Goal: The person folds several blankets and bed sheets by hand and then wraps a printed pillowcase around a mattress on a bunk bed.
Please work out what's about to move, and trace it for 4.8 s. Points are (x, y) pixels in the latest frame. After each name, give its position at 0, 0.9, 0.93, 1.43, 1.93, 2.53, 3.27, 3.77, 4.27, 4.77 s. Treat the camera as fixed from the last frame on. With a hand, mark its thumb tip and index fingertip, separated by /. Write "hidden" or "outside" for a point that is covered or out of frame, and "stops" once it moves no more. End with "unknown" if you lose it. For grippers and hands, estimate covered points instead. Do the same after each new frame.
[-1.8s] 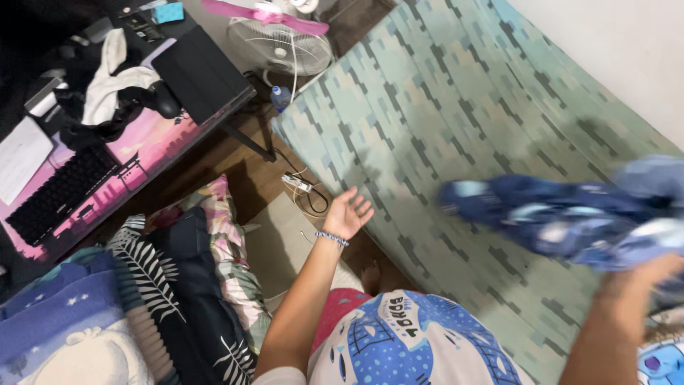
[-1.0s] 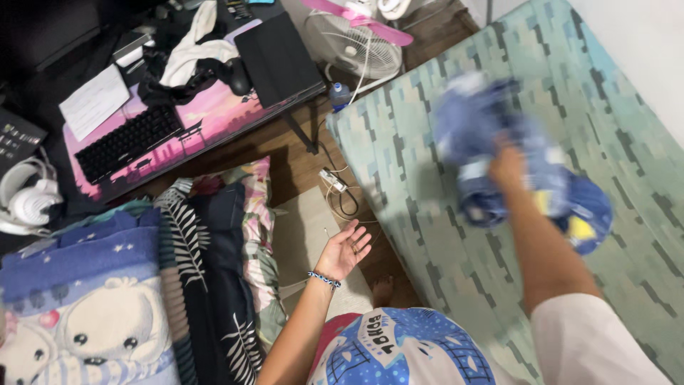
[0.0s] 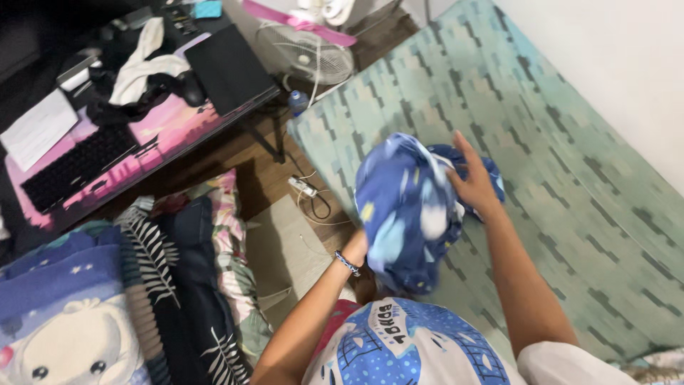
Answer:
blue patterned bed sheet: (411, 209) (515, 308) (521, 307) (544, 324) (575, 317) (577, 299) outside outside (434, 271) (393, 342)
left hand: (385, 219)/(397, 215) (455, 332)/(469, 266) (460, 338)/(478, 280) (531, 346)/(540, 317) (556, 328)/(559, 299) (532, 344)/(532, 313) (493, 375)/(501, 351) (459, 369)/(464, 346) (444, 379)/(439, 360) (437, 372)/(426, 353)
right hand: (447, 177)/(453, 142) (515, 326)/(519, 279) (514, 329)/(519, 282) (570, 330)/(583, 292) (561, 376)/(577, 340) (536, 326)/(549, 311) outside outside (436, 329)/(424, 309) (446, 360)/(425, 326)

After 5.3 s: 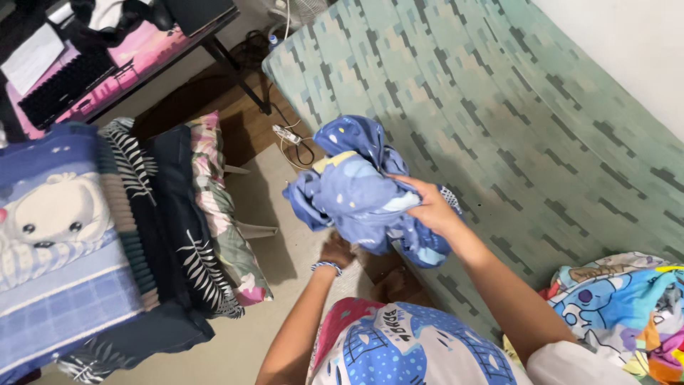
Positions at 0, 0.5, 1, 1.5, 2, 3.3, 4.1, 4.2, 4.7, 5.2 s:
blue patterned bed sheet: (363, 192) (331, 212) (316, 229) (284, 235) (163, 218) (92, 250) (36, 253) stops
left hand: (356, 255)/(345, 240) (299, 257)/(305, 243) (265, 337)/(285, 317) (221, 343)/(240, 316) (86, 340)/(104, 310) outside (230, 316)/(218, 296) (273, 325)/(269, 306) (367, 346)/(383, 330) (395, 353)/(415, 335)
right hand: (404, 211)/(389, 178) (397, 232)/(386, 205) (360, 259)/(346, 236) (333, 253)/(313, 236) (182, 271)/(157, 250) (112, 236)/(126, 200) (303, 281)/(291, 254) (328, 293)/(318, 265) (384, 327)/(380, 304) (400, 330)/(397, 314)

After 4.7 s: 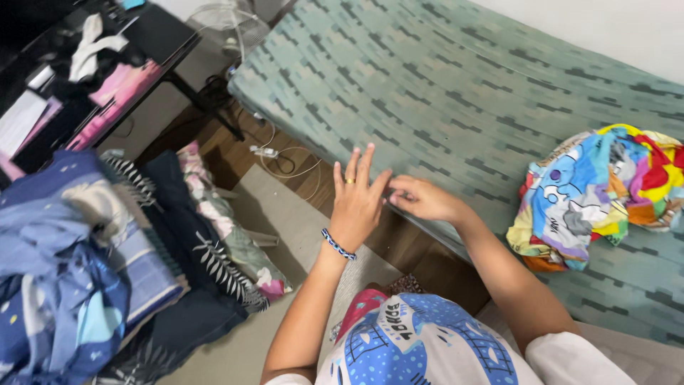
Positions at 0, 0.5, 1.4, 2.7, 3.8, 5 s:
colorful cartoon-print fitted sheet: (593, 192) (593, 192) (593, 192) (593, 192) (605, 186) (576, 121)
left hand: (381, 200)/(388, 171) (406, 207)/(416, 178) (458, 138)/(482, 112) (459, 183)/(476, 173) (455, 197)/(470, 187) (455, 70)/(461, 71)
right hand: (392, 201)/(383, 188) (408, 214)/(401, 205) (456, 154)/(451, 146) (522, 247)/(521, 238) (530, 227)/(529, 233) (508, 116)/(533, 75)

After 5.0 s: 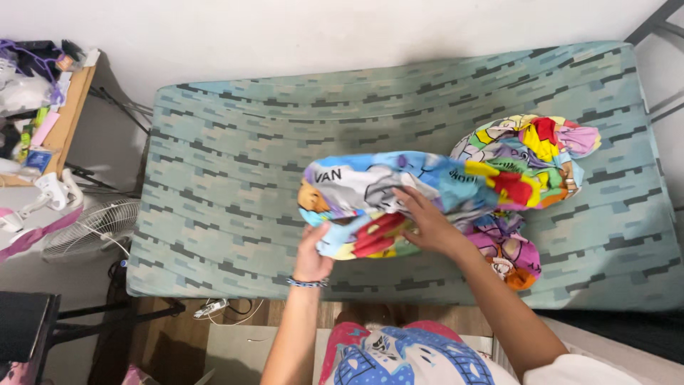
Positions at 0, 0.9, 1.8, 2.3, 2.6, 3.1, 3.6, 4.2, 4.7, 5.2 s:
colorful cartoon-print fitted sheet: (460, 192) (368, 211) (351, 214) (381, 217) (408, 201) (409, 217) (409, 181) (382, 230) (305, 257) (269, 274)
left hand: (327, 227)/(334, 220) (200, 173)/(215, 167) (212, 196)/(242, 189) (279, 214)/(302, 215) (316, 288)/(318, 283) (309, 226)/(314, 222) (294, 275)/(298, 269) (266, 239)/(282, 229) (211, 291)/(216, 278) (188, 313)/(212, 301)
right hand: (402, 229)/(397, 190) (374, 260)/(364, 235) (330, 231)/(325, 202) (312, 198)/(302, 177) (445, 68)/(439, 50) (328, 228)/(298, 203) (422, 8)/outside (290, 246)/(269, 229) (250, 252)/(245, 250) (215, 260)/(226, 257)

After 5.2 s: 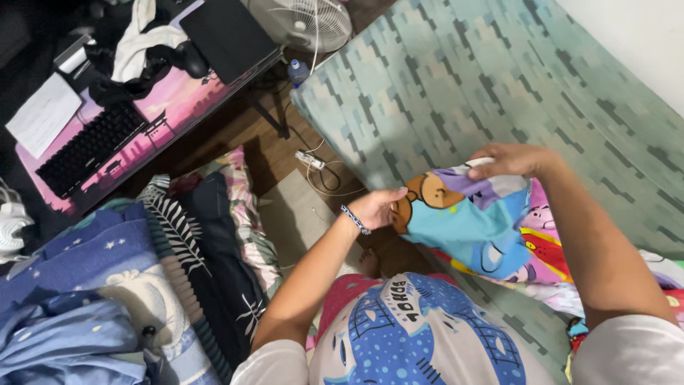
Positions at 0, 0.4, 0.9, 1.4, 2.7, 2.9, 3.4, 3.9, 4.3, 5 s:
colorful cartoon-print fitted sheet: (497, 230) (487, 202) (486, 155) (471, 130) (413, 118) (397, 113) (378, 116) (367, 125) (370, 136) (365, 143)
left hand: (406, 191)/(419, 196) (380, 155)/(393, 148) (392, 122)/(397, 108) (367, 93)/(368, 81) (324, 98)/(336, 104) (312, 87)/(324, 93) (298, 93)/(311, 99) (298, 104)/(306, 106) (305, 129)/(304, 125) (302, 136)/(301, 129)
right hand: (473, 174)/(469, 176) (447, 137)/(452, 141) (454, 106)/(447, 97) (459, 67)/(454, 55) (385, 59)/(386, 55) (370, 51)/(369, 46) (348, 58)/(353, 51) (339, 66)/(335, 59) (329, 83)/(323, 74) (314, 92)/(323, 80)

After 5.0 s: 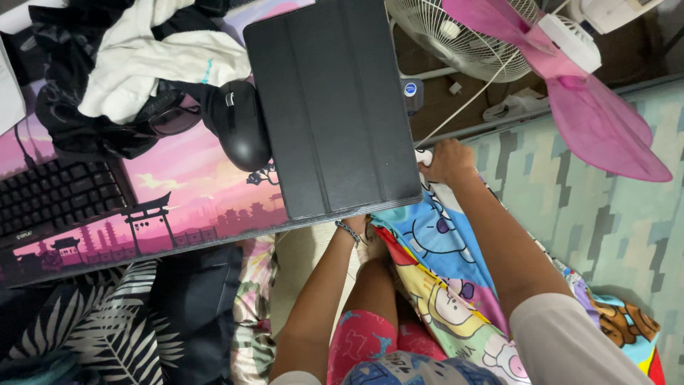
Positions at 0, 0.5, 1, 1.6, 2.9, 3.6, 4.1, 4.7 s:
colorful cartoon-print fitted sheet: (454, 283) (476, 288) (482, 286) (499, 288) (498, 309) (508, 299) (560, 351) outside
left hand: (370, 203)/(372, 190) (375, 172)/(376, 164) (394, 171)/(395, 168) (401, 169)/(405, 166) (409, 192)/(425, 196) (407, 239)/(395, 227) (461, 275)/(442, 238) outside
right hand: (418, 166)/(440, 148) (431, 187)/(455, 171) (465, 169)/(480, 168) (504, 141)/(519, 133) (481, 161)/(496, 152) (568, 208)/(585, 223) outside outside

